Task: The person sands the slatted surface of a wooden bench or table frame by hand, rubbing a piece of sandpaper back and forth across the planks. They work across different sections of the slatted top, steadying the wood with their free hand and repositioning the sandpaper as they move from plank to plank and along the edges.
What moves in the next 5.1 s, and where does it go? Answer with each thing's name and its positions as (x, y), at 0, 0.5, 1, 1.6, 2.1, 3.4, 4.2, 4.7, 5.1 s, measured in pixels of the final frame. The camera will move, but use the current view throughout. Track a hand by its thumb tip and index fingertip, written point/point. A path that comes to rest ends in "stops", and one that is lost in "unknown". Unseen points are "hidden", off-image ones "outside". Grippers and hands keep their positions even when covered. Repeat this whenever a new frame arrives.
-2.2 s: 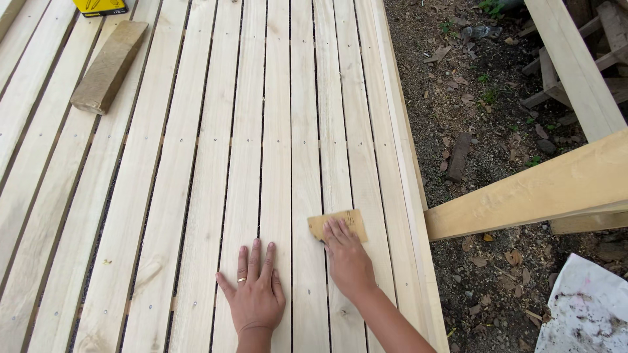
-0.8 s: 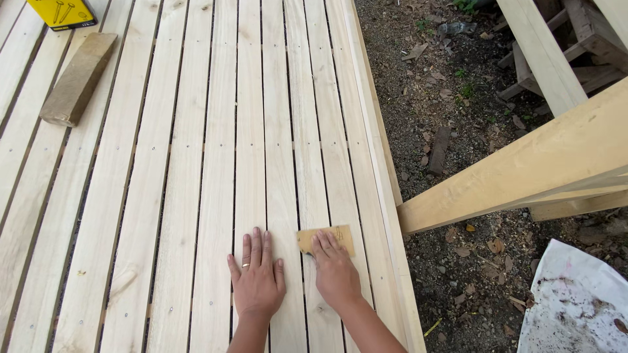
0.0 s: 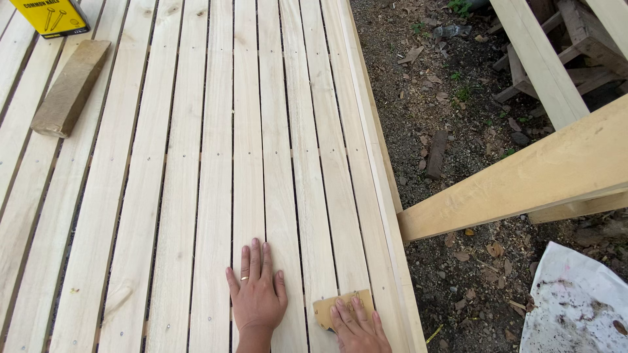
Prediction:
tan sandpaper piece: (344, 309) (322, 173) (317, 257) (334, 293) (337, 176) (359, 296) (341, 213) (346, 188) (352, 229)
right hand: (341, 335)/(333, 305) (311, 186)/(313, 170) (313, 282)/(309, 261) (334, 317)/(327, 294) (326, 186)/(326, 169) (351, 308)/(348, 286) (332, 232)/(331, 215) (336, 198)/(338, 183) (345, 250)/(343, 228)

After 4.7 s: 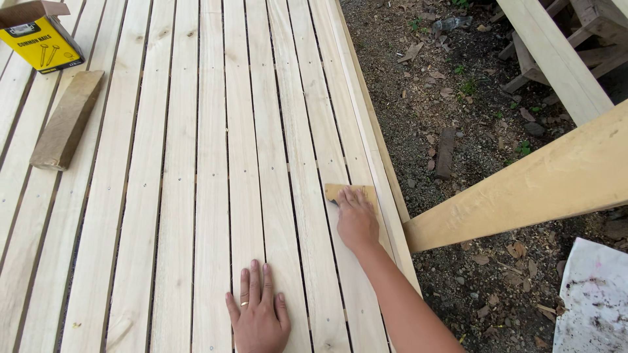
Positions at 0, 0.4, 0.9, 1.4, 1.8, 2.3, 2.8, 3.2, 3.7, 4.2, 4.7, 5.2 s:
tan sandpaper piece: (350, 196) (359, 239) (350, 188) (345, 244) (341, 294) (349, 300) (335, 190) (345, 320) (331, 172) (345, 340) (331, 161) (343, 311)
left hand: (278, 292)/(264, 262) (278, 289)/(265, 259) (277, 293)/(264, 263) (274, 279)/(261, 252) (323, 282)/(310, 260) (352, 312)/(361, 287) (355, 194)/(351, 175) (364, 333)/(363, 302) (351, 174)/(348, 157) (359, 341)/(362, 320) (354, 167)/(350, 148) (357, 328)/(360, 301)
right hand: (341, 207)/(342, 192) (353, 261)/(350, 238) (342, 201)/(341, 186) (336, 265)/(333, 243) (353, 288)/(340, 294) (387, 258)/(380, 262) (392, 268)/(382, 275) (400, 272)/(393, 274) (396, 284)/(388, 285) stops

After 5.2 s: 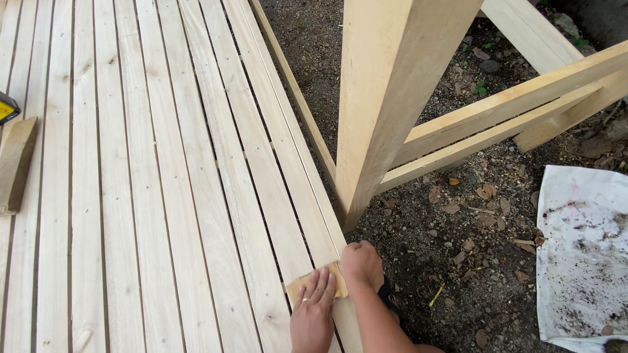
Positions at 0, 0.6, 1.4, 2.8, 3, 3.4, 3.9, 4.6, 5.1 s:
tan sandpaper piece: (316, 285) (295, 200) (277, 155) (309, 266) (285, 182) (300, 240) (295, 264) (268, 164) (296, 243)
left hand: (331, 299)/(331, 273) (314, 208)/(312, 187) (295, 154)/(292, 137) (325, 280)/(324, 257) (303, 185)/(302, 167) (316, 254)/(318, 229) (322, 268)/(315, 248) (296, 162)/(293, 147) (323, 248)/(321, 227)

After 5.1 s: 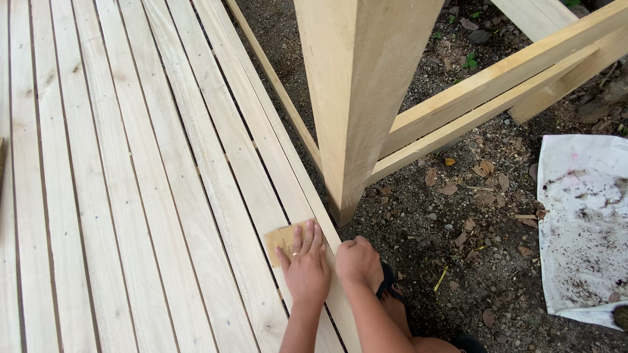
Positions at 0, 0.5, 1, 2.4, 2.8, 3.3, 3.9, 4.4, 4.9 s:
tan sandpaper piece: (292, 242) (279, 205) (272, 194) (297, 313) (250, 202) (277, 344) (210, 174) (241, 350) (193, 221)
left hand: (321, 245)/(316, 223) (307, 210)/(303, 190) (298, 192)/(296, 173) (323, 317)/(320, 291) (276, 202)/(273, 182) (310, 346)/(301, 320) (232, 164)/(228, 146) (268, 342)/(261, 316) (222, 216)/(217, 195)

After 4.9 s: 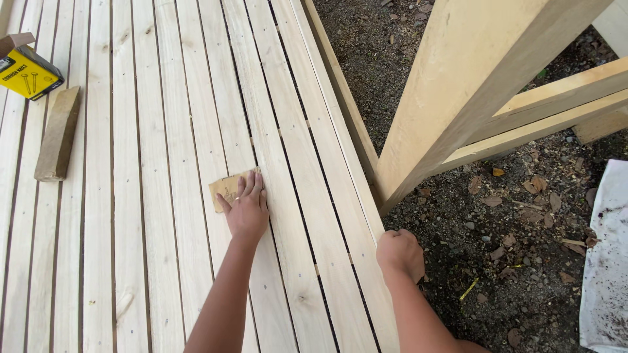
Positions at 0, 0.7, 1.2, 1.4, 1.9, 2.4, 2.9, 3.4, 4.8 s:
tan sandpaper piece: (234, 190) (229, 163) (242, 346) (213, 237) (205, 295) (198, 182) (277, 294) (290, 141) (349, 243)
left hand: (262, 189)/(259, 169) (252, 160)/(252, 144) (267, 337)/(265, 311) (238, 237)/(234, 217) (233, 293)/(228, 270) (226, 173)/(221, 157) (308, 302)/(305, 274) (317, 138)/(313, 119) (316, 310)/(291, 292)
right hand: (398, 234)/(394, 237) (398, 238)/(394, 242) (399, 234)/(396, 238) (403, 234)/(400, 236) (401, 233)/(399, 237) (409, 236)/(405, 239) (406, 230)/(405, 231) (404, 236)/(402, 237) (338, 260)/(337, 232)

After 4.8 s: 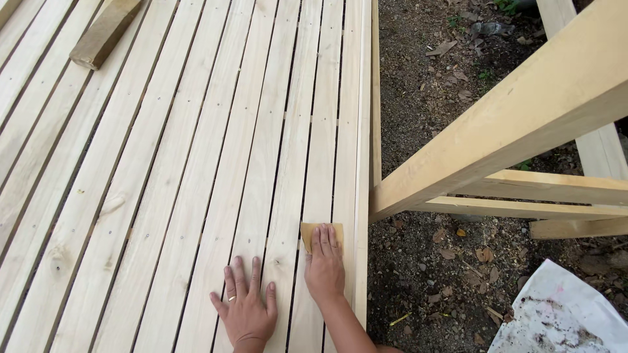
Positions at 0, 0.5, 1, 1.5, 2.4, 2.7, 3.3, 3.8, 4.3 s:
tan sandpaper piece: (322, 238) (325, 222) (330, 152) (299, 341) (301, 174) outside outside (276, 321) (291, 168)
left hand: (271, 285)/(255, 260) (279, 299)/(264, 274) (290, 285)/(276, 261) outside outside outside outside stops
right hand: (307, 249)/(316, 225) (318, 237)/(319, 211) (324, 169)/(318, 152) (320, 340)/(295, 343) (301, 189)/(290, 177) outside outside (294, 329)/(271, 330) (293, 184)/(291, 175)

